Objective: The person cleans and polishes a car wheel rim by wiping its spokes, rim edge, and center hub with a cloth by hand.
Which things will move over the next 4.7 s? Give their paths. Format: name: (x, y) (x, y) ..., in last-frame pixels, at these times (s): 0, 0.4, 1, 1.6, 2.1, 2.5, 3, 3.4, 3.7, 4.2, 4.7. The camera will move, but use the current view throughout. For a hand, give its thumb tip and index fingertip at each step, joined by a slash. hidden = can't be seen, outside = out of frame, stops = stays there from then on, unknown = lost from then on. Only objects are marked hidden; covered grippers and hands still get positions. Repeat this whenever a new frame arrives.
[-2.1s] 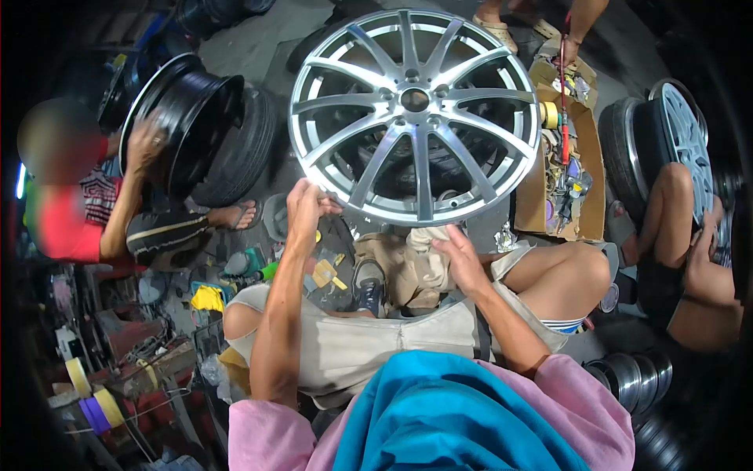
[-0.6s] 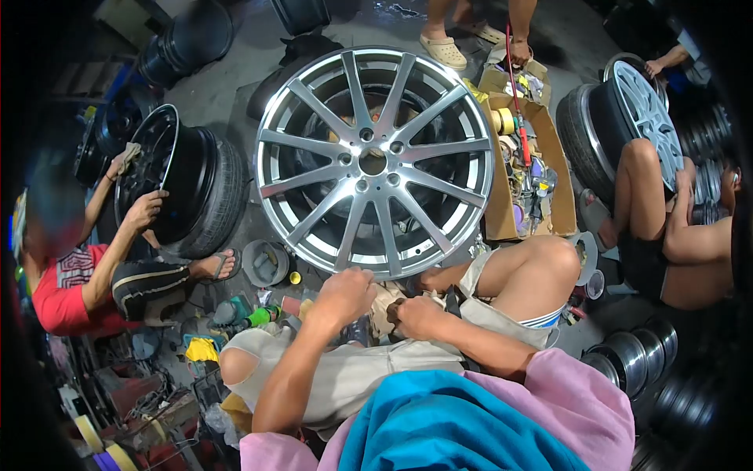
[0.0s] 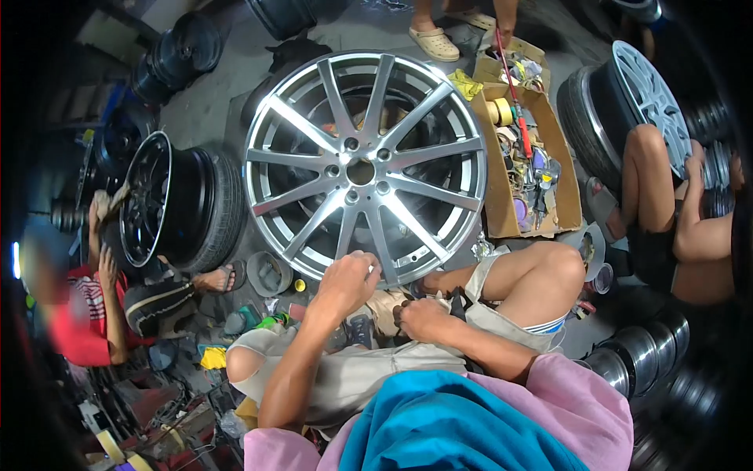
beige wiping cloth: (386, 311) (398, 313) (400, 314) (403, 303) (408, 298) (405, 300) (409, 301) (408, 303) (409, 302) (408, 303) (397, 315)
left hand: (375, 270)/(374, 265) (402, 284)/(395, 277) (409, 294)/(400, 284) (344, 107)/(345, 96) (359, 90)/(358, 84) (436, 148)/(432, 148) (471, 188)/(464, 190) (479, 195)/(469, 195) (456, 177)/(450, 178) (441, 199)/(434, 190) (379, 329)/(367, 324)
right hand: (407, 326)/(408, 319) (413, 318)/(408, 309) (409, 319)/(408, 308) (411, 313)/(409, 306) (413, 312)/(413, 306) (413, 314)/(411, 306) (419, 315)/(416, 306) (415, 314)/(414, 306) (417, 316)/(414, 307) (416, 313)/(412, 304) (421, 327)/(417, 317)

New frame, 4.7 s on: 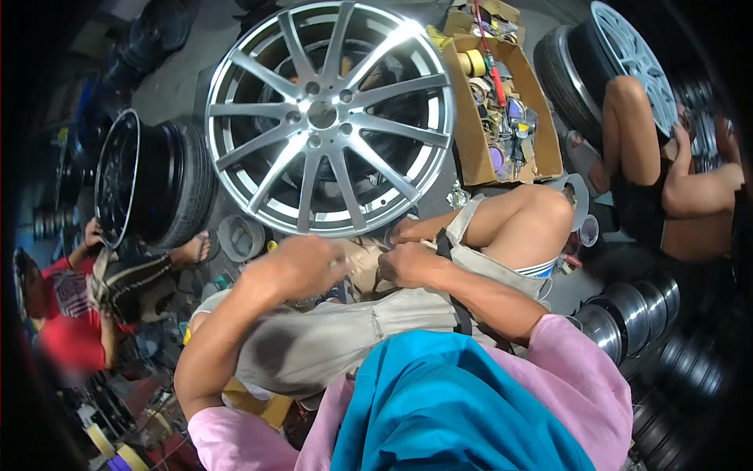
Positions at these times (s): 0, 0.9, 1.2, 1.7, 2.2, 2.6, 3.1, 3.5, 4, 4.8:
beige wiping cloth: (368, 264) (366, 268) (372, 267) (391, 269) (395, 268) (393, 268) (390, 272) (392, 241) (392, 217) (401, 230)
left hand: (343, 270)/(331, 267) (295, 306)/(290, 288) (299, 293)/(294, 280) (372, 217)/(383, 198) (369, 215)/(374, 202) (373, 209)/(385, 195) (341, 283)/(343, 278) (333, 308)/(328, 294) (309, 320)/(309, 308) (325, 312)/(317, 300)
right hand: (394, 275)/(390, 266) (331, 313)/(331, 303) (342, 306)/(339, 295) (350, 313)/(353, 304) (356, 315)/(354, 304) (353, 311)/(354, 300) (354, 311)/(350, 301) (396, 253)/(384, 236) (384, 229)/(390, 216) (397, 225)/(398, 217)

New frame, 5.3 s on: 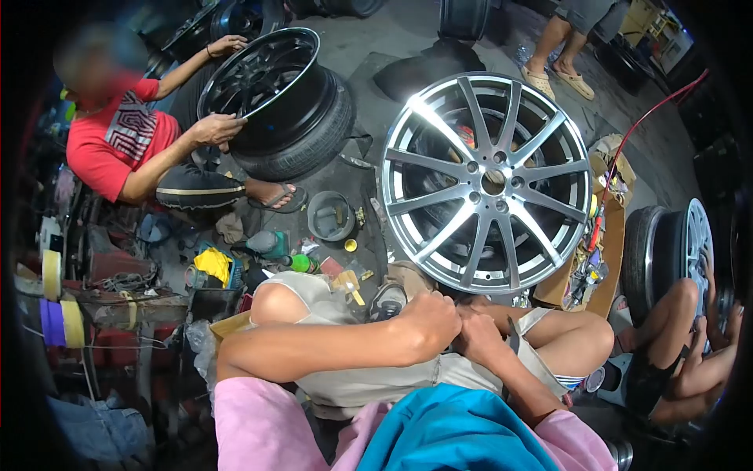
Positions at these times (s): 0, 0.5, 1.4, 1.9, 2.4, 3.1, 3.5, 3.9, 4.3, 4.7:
beige wiping cloth: (462, 330) hidden hidden hidden (461, 336) (454, 336) (481, 330) (486, 338) (480, 349) (492, 346)
left hand: (436, 331)/(436, 321) (438, 336)/(434, 330) (439, 339)/(433, 333) (431, 330)/(432, 321) (442, 342)/(464, 311) (423, 328)/(424, 326) (459, 349)/(464, 326) (465, 344)/(444, 331) (431, 339)/(430, 322) (467, 361)/(459, 342)
right hand: (452, 332)/(456, 325) (453, 339)/(451, 323) (453, 333)/(451, 324) (444, 339)/(441, 325) (453, 346)/(444, 337) (462, 340)/(463, 339) (470, 342)/(472, 341) (486, 353)/(492, 349) (494, 374)/(513, 370) (486, 359)/(484, 348)

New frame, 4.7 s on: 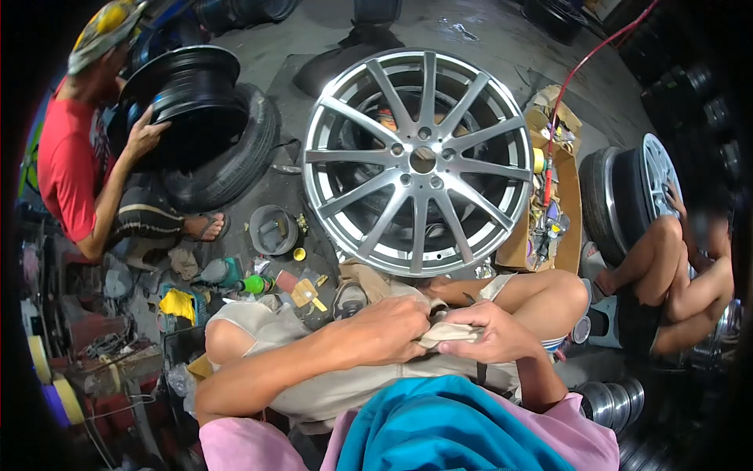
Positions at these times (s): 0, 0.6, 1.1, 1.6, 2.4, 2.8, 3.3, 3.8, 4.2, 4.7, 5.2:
beige wiping cloth: (447, 333) (430, 319) (424, 301) (409, 287) (420, 264) (433, 294) (416, 255) (418, 244) (467, 274) (506, 211) (489, 95)
left hand: (425, 353)/(413, 335) (410, 347)/(387, 335) (446, 305)/(409, 319) (385, 292)/(370, 273) (426, 280)/(422, 280) (446, 345)/(438, 311) (386, 195)/(392, 191) (358, 167)/(352, 178) (384, 217)/(379, 211) (448, 332)/(491, 306) (397, 307)/(413, 280)
right hand: (442, 350)/(438, 338) (415, 331)/(416, 321) (428, 339)/(417, 291) (458, 277)/(443, 264) (444, 351)/(443, 335) (428, 351)/(415, 318) (456, 310)/(444, 282) (485, 255)/(465, 245) (532, 294)/(518, 251) (515, 187)/(503, 155) (506, 117)/(496, 103)

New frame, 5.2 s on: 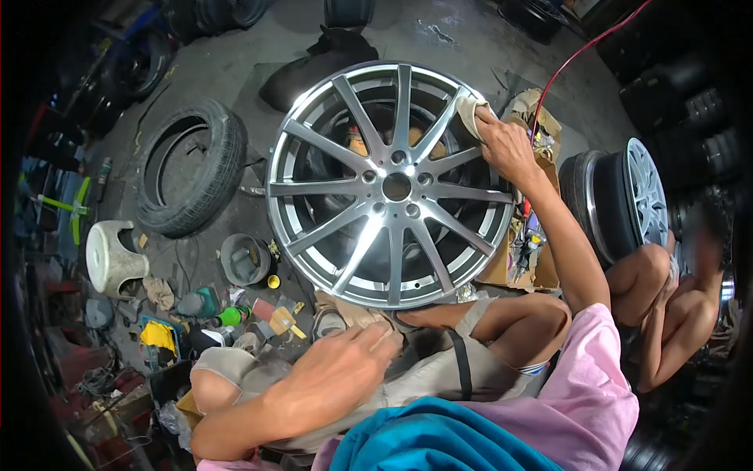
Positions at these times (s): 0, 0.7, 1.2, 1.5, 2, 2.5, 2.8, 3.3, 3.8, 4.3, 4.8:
beige wiping cloth: (471, 114) (492, 110) (454, 106) (503, 161) (379, 340) (300, 312) (267, 298) (268, 305) (281, 305) (273, 307) (294, 315)
green plastic bottle with black cap: (231, 316) (231, 316) (231, 316) (231, 316) (231, 316) (226, 319) (243, 322) (248, 333) (247, 337) (245, 334) (231, 310)
left hand: (377, 367)/(392, 339) (376, 369)/(390, 342) (369, 366)/(383, 340) (332, 371)/(338, 345) (195, 340)/(193, 330) (241, 311)/(222, 307) (257, 328)/(240, 310) (261, 350)/(246, 327) (259, 357)/(244, 339) (259, 351)/(244, 334) (242, 306)/(231, 300)
right hand: (490, 138)/(479, 123) (499, 126)/(497, 119) (451, 94)/(452, 87) (510, 131)/(510, 129) (371, 349)/(364, 337) (294, 330)/(285, 313) (271, 307)/(259, 298) (274, 313)/(261, 308) (285, 310)/(278, 307) (275, 312)/(270, 307) (285, 327)/(285, 322)

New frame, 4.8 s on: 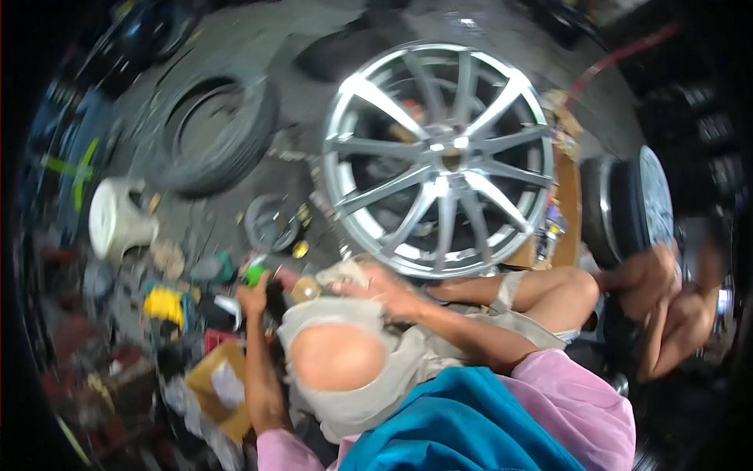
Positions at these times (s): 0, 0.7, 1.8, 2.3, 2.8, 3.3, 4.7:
beige wiping cloth: (345, 277) (548, 94) (521, 77) (529, 82) (436, 45) (398, 52) (336, 119)
left hand: (266, 272)/(253, 266) (229, 322)/(227, 325) (431, 285)/(431, 275) (428, 291)/(426, 283) (442, 292)/(435, 285) (418, 335)/(409, 321) (376, 351)/(351, 340)
right hand: (336, 288)/(332, 285) (549, 113)/(551, 92) (523, 90)/(518, 68) (530, 93)/(527, 76) (438, 55)/(430, 40) (405, 66)/(396, 52) (350, 136)/(332, 117)

